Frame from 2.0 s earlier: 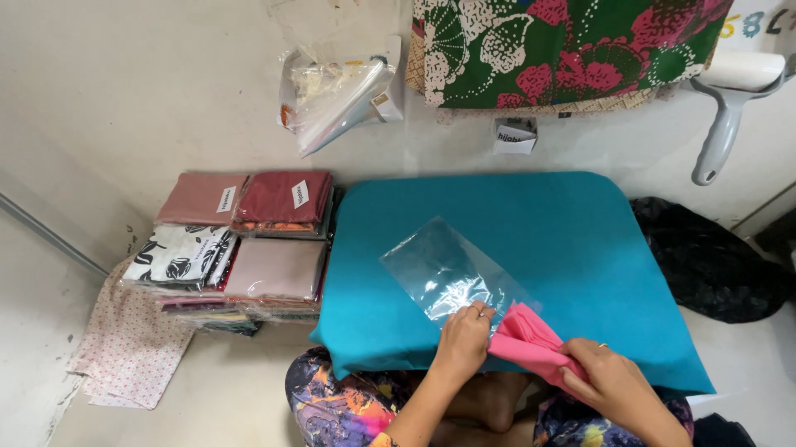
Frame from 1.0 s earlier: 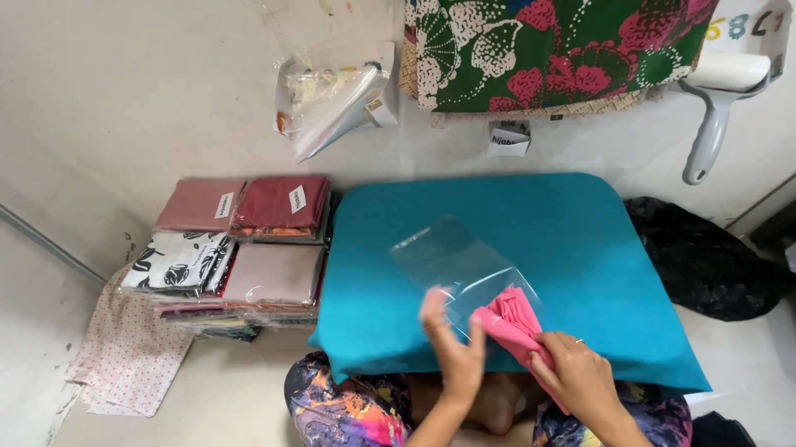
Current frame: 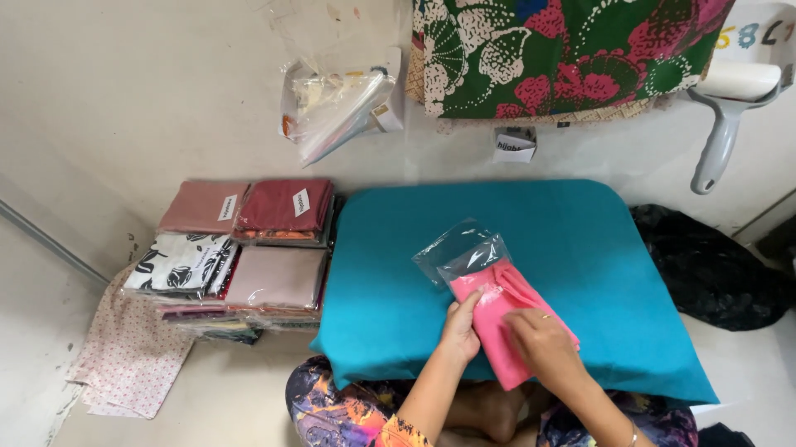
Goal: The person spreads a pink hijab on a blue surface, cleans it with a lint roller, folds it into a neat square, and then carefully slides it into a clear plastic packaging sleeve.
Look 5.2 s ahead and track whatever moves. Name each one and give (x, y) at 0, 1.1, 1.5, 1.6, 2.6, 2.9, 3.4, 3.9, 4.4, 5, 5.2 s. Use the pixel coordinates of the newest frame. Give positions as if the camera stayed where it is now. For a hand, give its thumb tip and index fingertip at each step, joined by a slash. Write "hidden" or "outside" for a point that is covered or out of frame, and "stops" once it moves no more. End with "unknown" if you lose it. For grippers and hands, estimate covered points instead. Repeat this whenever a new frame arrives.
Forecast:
folded pink hijab: (511, 319) (542, 334) (546, 346) (547, 352) (512, 319) (496, 296) (485, 288) (485, 290) (434, 317) (455, 312) (455, 312)
clear plastic sleeve: (479, 276) (490, 282) (487, 298) (481, 302) (492, 298) (502, 308) (497, 304) (500, 306) (466, 305) (479, 312) (479, 312)
left hand: (481, 287)/(477, 290) (503, 308)/(509, 302) (468, 323)/(504, 308) (455, 322)/(502, 313) (511, 329)/(502, 320) (530, 346)/(517, 324) (530, 395)/(475, 333) (492, 348)/(501, 338) (481, 244)/(479, 251) (479, 311)/(458, 276) (465, 305)/(452, 274)
right hand: (513, 332)/(505, 314) (565, 352)/(569, 335) (572, 358)/(570, 337) (573, 364)/(570, 341) (535, 341)/(533, 323) (519, 314)/(517, 302) (520, 301)/(510, 299) (571, 349)/(554, 344) (608, 342)/(593, 335) (521, 316)/(508, 304) (468, 317)/(468, 282)

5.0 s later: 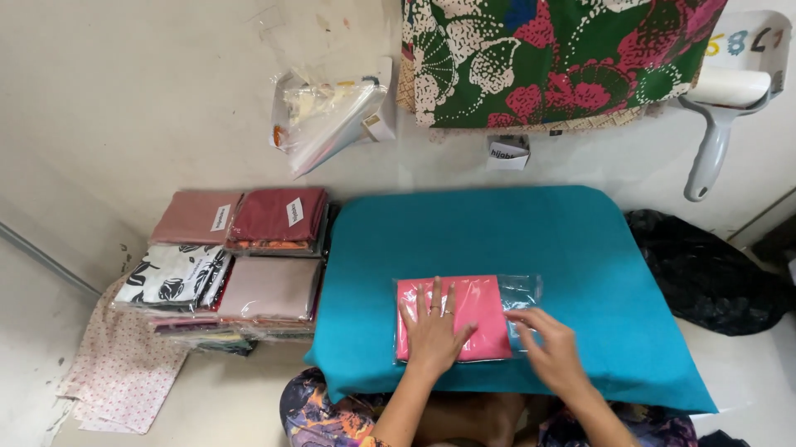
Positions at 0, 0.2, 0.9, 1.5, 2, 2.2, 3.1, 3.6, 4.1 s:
folded pink hijab: (453, 318) (453, 318) (453, 318) (453, 318) (453, 318) (453, 318) (453, 318) (448, 331) (447, 335)
clear plastic sleeve: (469, 318) (469, 318) (469, 318) (469, 318) (469, 318) (469, 318) (463, 324) (464, 333) (467, 338)
white hijabku label card: hidden hidden hidden (504, 149) (515, 143) (521, 185) (537, 333) (493, 331) (478, 343)
left hand: (474, 318)/(453, 283) (460, 313)/(447, 281) (460, 319)/(446, 287) (460, 316)/(447, 285) (459, 319)/(449, 286) (466, 326)/(449, 280) (537, 349)/(538, 338) (545, 368)/(555, 340) (547, 379)/(562, 350)
right hand: (516, 324)/(503, 311) (463, 325)/(463, 289) (524, 151)/(518, 147) (515, 151)/(514, 145) (520, 145)/(521, 134) (529, 189)/(530, 170) (551, 348)/(539, 336) (516, 338)/(496, 319) (516, 360)/(503, 340)

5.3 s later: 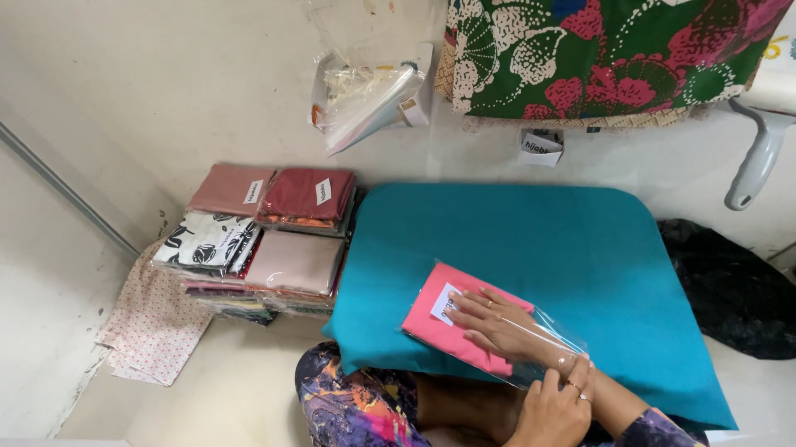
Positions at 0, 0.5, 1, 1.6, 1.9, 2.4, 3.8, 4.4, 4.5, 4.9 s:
folded pink hijab: (466, 318) (466, 318) (466, 318) (466, 318) (466, 318) (466, 318) (540, 227) (516, 279) stops
clear plastic sleeve: (490, 329) (494, 331) (495, 330) (499, 331) (499, 331) (499, 331) (541, 214) (517, 297) (516, 289) (514, 284)
white hijabku label card: (449, 304) (440, 299) (434, 294) (436, 289) (436, 289) (436, 289) hidden hidden hidden hidden
left hand: (574, 386)/(588, 361) (579, 389)/(592, 366) (575, 384)/(589, 363) (469, 301)/(463, 275) (441, 299)/(440, 276) (475, 316)/(454, 282) (504, 198)/(512, 189) (481, 342)/(488, 333) (478, 327)/(484, 324) (475, 293)/(475, 298)
right hand: (466, 336)/(447, 311) (469, 335)/(454, 307) (461, 335)/(449, 298) (463, 334)/(450, 296) (459, 335)/(447, 298) (527, 368)/(513, 328) (607, 207)/(603, 203) (565, 353)/(558, 343) (568, 342)/(559, 341) (559, 307)/(554, 316)

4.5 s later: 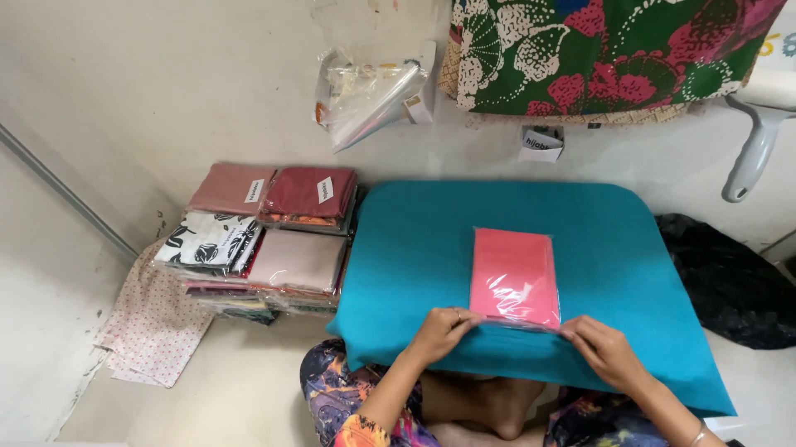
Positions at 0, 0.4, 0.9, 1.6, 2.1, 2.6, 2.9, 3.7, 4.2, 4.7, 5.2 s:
folded pink hijab: (515, 277) (513, 278) (513, 277) (514, 278) (513, 278) (512, 278) (512, 278) (512, 280) (511, 275) (514, 267) (524, 310)
clear plastic sleeve: (515, 283) (512, 279) (513, 277) (514, 278) (513, 278) (512, 278) (512, 278) (512, 280) (510, 275) (514, 267) (524, 310)
left hand: (478, 322)/(483, 319) (474, 288)/(474, 294) (476, 289)/(471, 286) (477, 290)/(472, 284) (476, 291)/(470, 284) (475, 292)/(470, 284) (474, 291)/(469, 284) (475, 289)/(471, 283) (478, 285)/(467, 269) (475, 300)/(478, 280) (480, 264)/(478, 274)
right hand: (566, 335)/(557, 334) (556, 301)/(551, 310) (486, 272)/(484, 249) (482, 267)/(482, 245) (482, 268)/(484, 248) (481, 269)/(484, 247) (478, 269)/(495, 242) (513, 276)/(508, 251) (542, 326)/(542, 317) (550, 297)/(549, 293) (569, 239)/(556, 248)

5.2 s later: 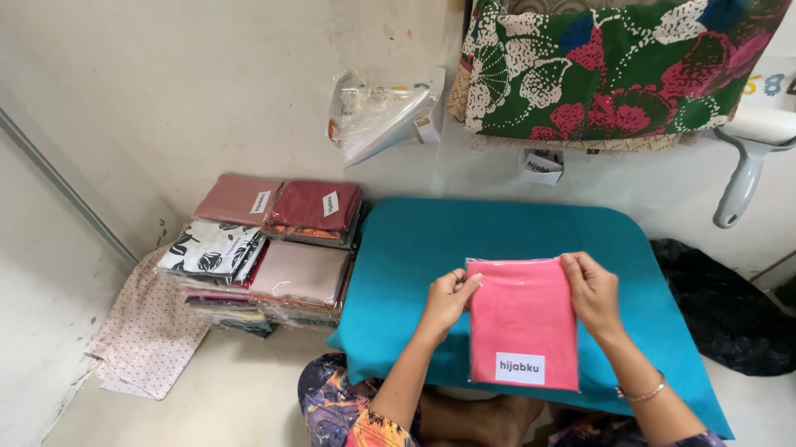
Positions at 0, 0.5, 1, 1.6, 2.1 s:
folded pink hijab: (522, 323) (501, 336) (414, 288) (297, 277) (303, 273)
clear plastic sleeve: (522, 323) (501, 336) (414, 288) (297, 277) (303, 273)
white hijabku label card: (520, 368) (499, 374) (427, 326) (325, 279) (333, 277)
left hand: (481, 277)/(478, 286) (471, 302)/(467, 303) (378, 277)/(377, 275) (264, 294)/(266, 300) (279, 288)/(251, 297)
right hand: (567, 254)/(554, 263) (543, 278)/(537, 281) (582, 317)/(574, 311) (591, 327)/(581, 325) (590, 325)/(581, 325)

